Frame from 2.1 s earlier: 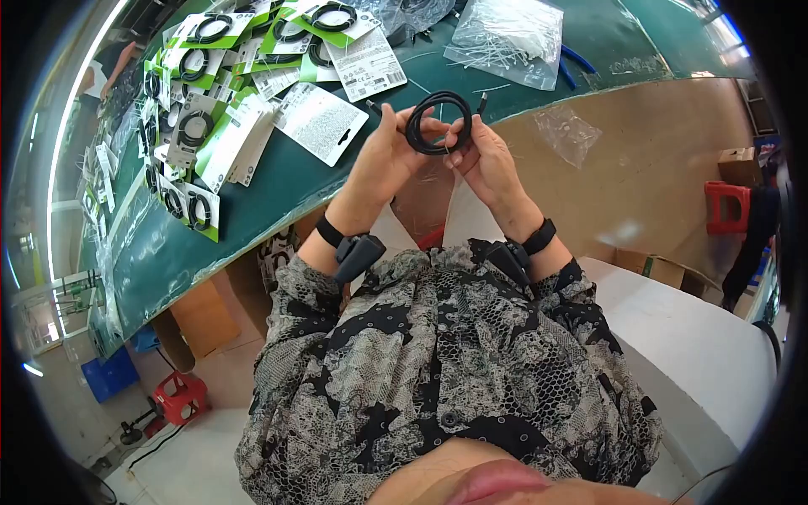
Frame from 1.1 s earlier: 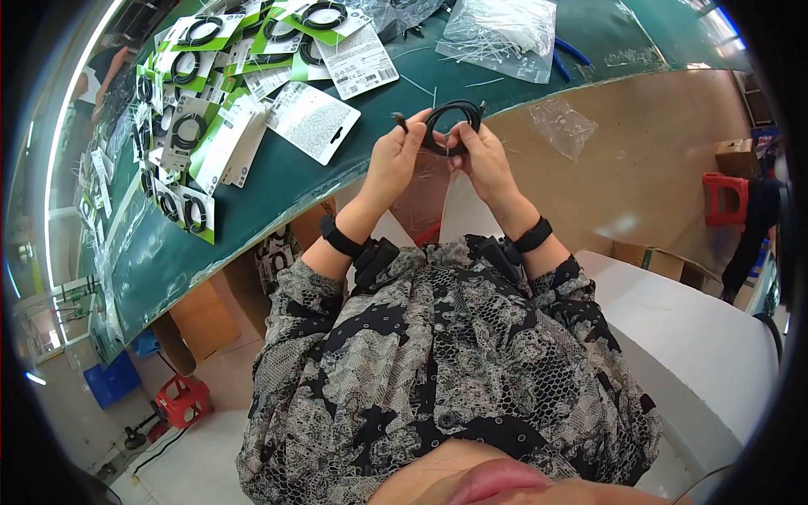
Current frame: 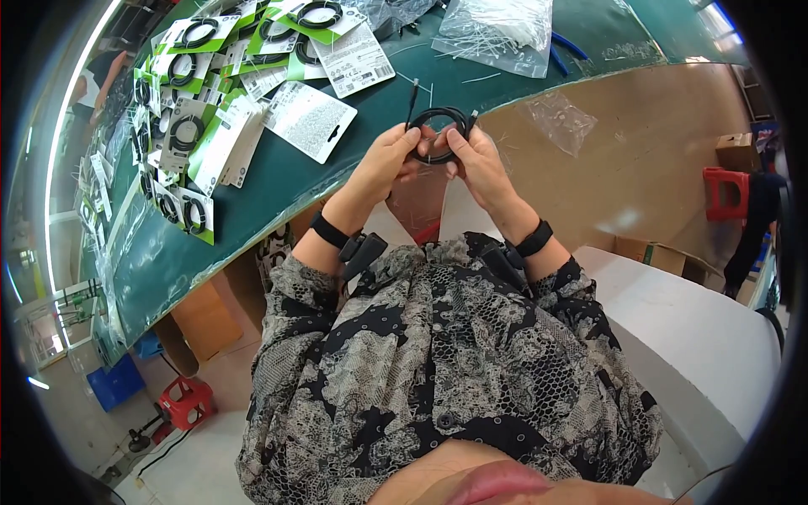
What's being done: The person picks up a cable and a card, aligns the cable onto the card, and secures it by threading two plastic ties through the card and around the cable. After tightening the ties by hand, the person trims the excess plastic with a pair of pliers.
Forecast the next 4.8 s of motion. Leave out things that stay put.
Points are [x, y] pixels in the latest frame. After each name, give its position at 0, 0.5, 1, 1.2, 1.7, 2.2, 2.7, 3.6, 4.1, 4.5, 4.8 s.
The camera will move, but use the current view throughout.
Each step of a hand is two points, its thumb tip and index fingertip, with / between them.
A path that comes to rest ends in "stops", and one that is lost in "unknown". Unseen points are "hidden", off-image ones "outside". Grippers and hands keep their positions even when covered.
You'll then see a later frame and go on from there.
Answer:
coiled black USB cable: [439, 135] [439, 141] [442, 113] [430, 116] [403, 147] [421, 116] [407, 127] [384, 127] [410, 117] [395, 131] [388, 136]
green and white packaging card: [223, 143] [223, 143] [223, 143] [223, 143] [226, 138] [311, 144] [356, 116] [374, 132] [394, 137] [402, 138] [395, 142]
left hand: [415, 125]/[429, 137] [422, 136]/[431, 155] [326, 135]/[356, 136] [328, 163]/[351, 163] [227, 168]/[221, 156] [287, 173]/[292, 160] [359, 213]/[360, 203] [374, 138]/[386, 143] [379, 156]/[386, 142] [396, 159]/[397, 142] [388, 157]/[395, 145]
right hand: [454, 128]/[442, 135] [461, 129]/[455, 139] [468, 115]/[456, 119] [459, 116]/[448, 119] [432, 139]/[423, 146] [449, 121]/[437, 127] [433, 121]/[425, 134] [429, 130]/[439, 96] [434, 150]/[421, 132] [420, 164]/[406, 152] [425, 158]/[410, 148]

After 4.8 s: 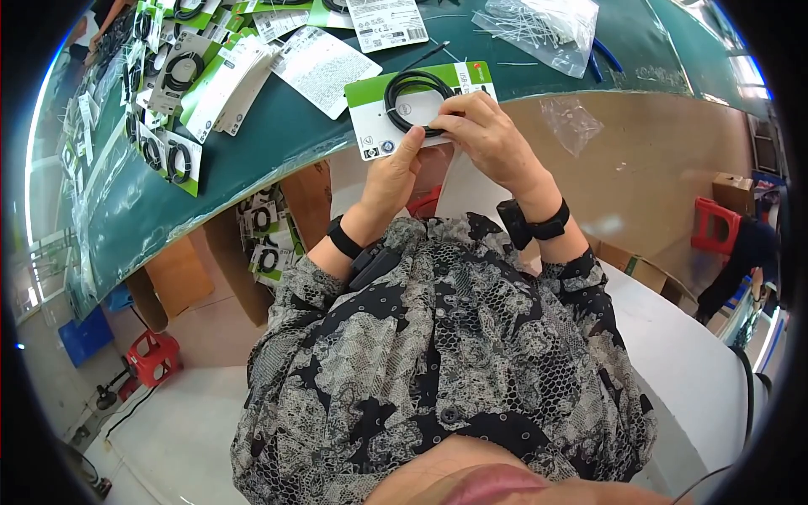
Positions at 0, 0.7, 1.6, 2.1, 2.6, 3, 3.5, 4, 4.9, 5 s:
coiled black USB cable: [419, 102] [410, 105] [400, 97] [379, 80] [361, 43] [355, 40] [375, 47] [376, 53] [411, 55] [411, 52]
green and white packaging card: [419, 110] [415, 110] [424, 102] [413, 82] [398, 37] [394, 37] [413, 51] [414, 56] stops
white plastic zip tie: hidden [527, 62] [491, 37] [505, 30] [438, 76] [415, 90] [381, 82] [388, 84] [417, 94] hidden
left hand: [416, 125]/[423, 113] [411, 118]/[418, 120] [399, 110]/[405, 110] [374, 95]/[389, 94] [355, 58]/[376, 64] [349, 58]/[377, 65] [369, 64]/[396, 70] [382, 75]/[402, 69] [409, 82]/[401, 64] [410, 78]/[401, 58]
right hand: [455, 134]/[443, 120] [459, 125]/[453, 114] [511, 36]/[513, 34] [505, 27]/[506, 22] [458, 85]/[457, 80] [438, 99]/[438, 92] [426, 92]/[427, 76] [440, 99]/[439, 79] [437, 101]/[437, 94] [440, 98]/[440, 93]

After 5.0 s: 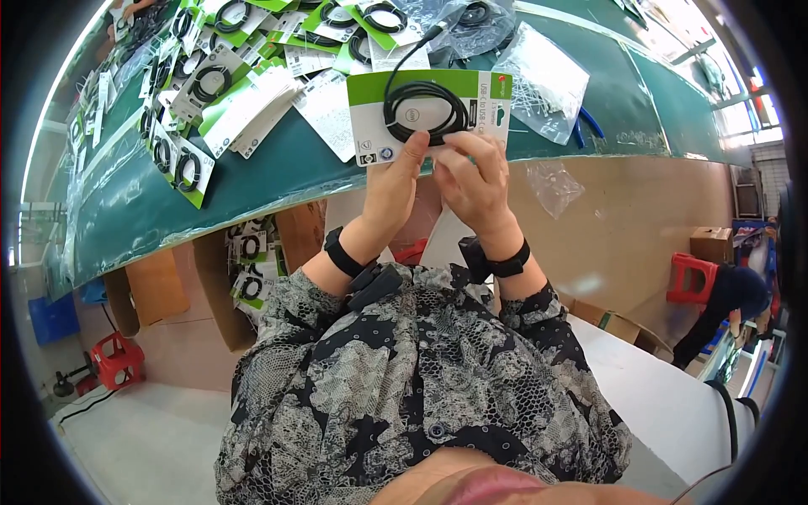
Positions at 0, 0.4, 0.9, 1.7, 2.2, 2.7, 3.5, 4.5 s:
coiled black USB cable: [424, 112] [441, 114] [435, 108] [461, 123] [549, 236] [564, 227] [547, 234] [456, 109]
green and white packaging card: [429, 117] [428, 105] [428, 105] [458, 109] [500, 201] [504, 195] [494, 200] [460, 106]
left hand: [420, 135]/[414, 116] [427, 134]/[415, 115] [414, 137]/[414, 125] [438, 145]/[432, 115] [474, 201]/[480, 173] [469, 191]/[487, 167] [468, 194]/[484, 170] [449, 131]/[440, 106]
right hand: [443, 154]/[444, 150] [445, 151]/[452, 146] [452, 161]/[452, 158] [476, 175]/[484, 174] [459, 195]/[463, 165] [462, 203]/[469, 165] [465, 228]/[466, 184] [490, 145]/[492, 131]

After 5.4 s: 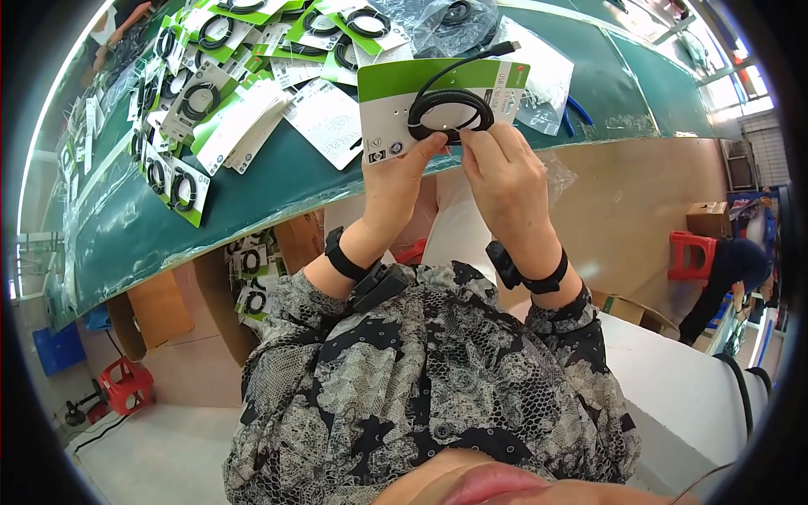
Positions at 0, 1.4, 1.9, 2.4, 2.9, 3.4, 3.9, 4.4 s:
coiled black USB cable: [451, 117] [448, 123] [451, 125] [432, 110] [441, 117] [433, 130] [424, 119] [436, 144]
green and white packaging card: [442, 109] [465, 120] [464, 122] [455, 116] [452, 125] [441, 134] [434, 122] [449, 150]
white plastic zip tie: [452, 134] [447, 166] [452, 158] [430, 139] [434, 149] [425, 155] [431, 146] [440, 165]
left hand: [441, 140]/[430, 121] [437, 150]/[442, 130] [440, 150]/[438, 128] [422, 137]/[430, 128] [434, 149]/[430, 131] [422, 151]/[426, 142] [418, 152]/[416, 140] [408, 173]/[424, 170]
right hand: [472, 150]/[469, 139] [471, 147]/[479, 118] [478, 143]/[484, 120] [473, 150]/[471, 133] [467, 171]/[456, 148] [456, 160]/[448, 138] [488, 147]/[476, 133] [487, 143]/[469, 146]

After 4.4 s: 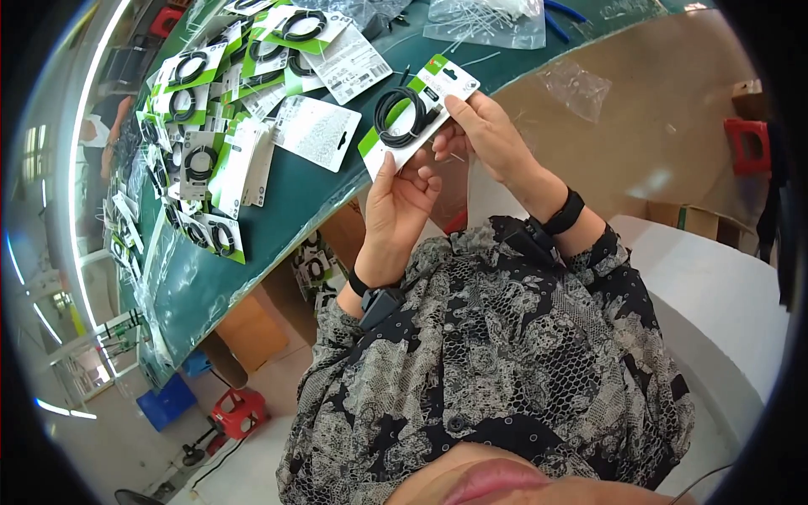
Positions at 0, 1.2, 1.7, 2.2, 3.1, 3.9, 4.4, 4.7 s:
coiled black USB cable: [400, 116] [431, 151] [435, 153] [358, 215] [385, 142] [391, 149] [405, 137] [399, 124]
green and white packaging card: [418, 116] [409, 128] [427, 138] [373, 214] [390, 132] [389, 139] [412, 129] [406, 117]
white plastic zip tie: [414, 135] hidden [461, 143] [395, 198] [405, 126] [417, 135] hidden hidden
blue-handled cutting pliers: [558, 18] [558, 18] [558, 18] [558, 18] [475, 141] [444, 131] [470, 121] [589, 4]
left hand: [389, 155]/[406, 145] [392, 168]/[394, 145] [391, 157]/[403, 138] [351, 217]/[362, 202] [382, 143]/[375, 123] [385, 150]/[372, 130] [402, 137]/[394, 116] [396, 124]/[388, 106]
right hand: [450, 93]/[435, 103] [465, 101]/[464, 94] [465, 108]/[464, 98] [536, 57]/[533, 47] [491, 144]/[457, 101] [479, 126]/[424, 99] [502, 115]/[463, 98] [589, 5]/outside

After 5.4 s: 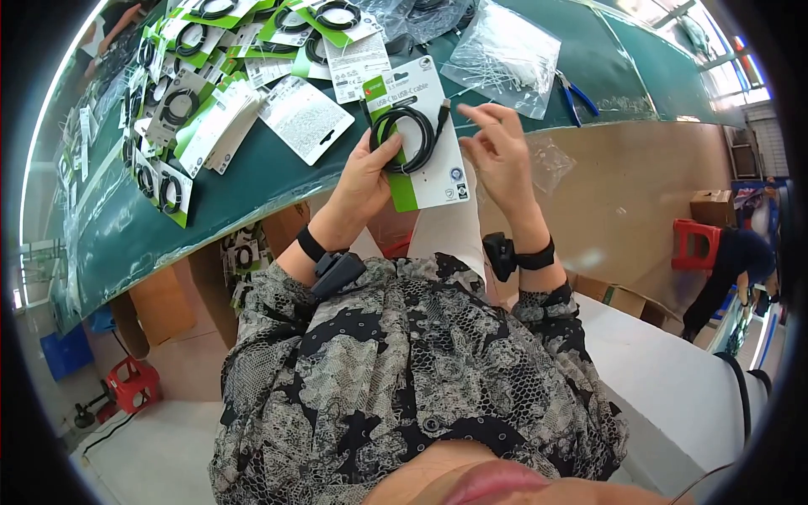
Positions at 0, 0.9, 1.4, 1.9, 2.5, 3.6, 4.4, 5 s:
coiled black USB cable: [403, 139] [410, 124] [406, 110] [417, 131] [430, 83] [393, 132] [406, 129] [399, 139]
green and white packaging card: [415, 135] [403, 110] [388, 117] [398, 131] [415, 80] [395, 126] [406, 132] [402, 142]
left hand: [396, 133]/[402, 118] [412, 153]/[395, 130] [402, 162]/[394, 123] [392, 141]/[384, 117] [392, 134]/[394, 112] [386, 139]/[396, 129] [405, 157]/[411, 138] [397, 157]/[391, 146]
right hand: [469, 133]/[466, 121] [379, 138]/[403, 135] [394, 133]/[411, 121] [438, 125]/[432, 121] [451, 103]/[442, 106] [415, 160]/[415, 117] [433, 157]/[431, 147] [439, 160]/[440, 148]

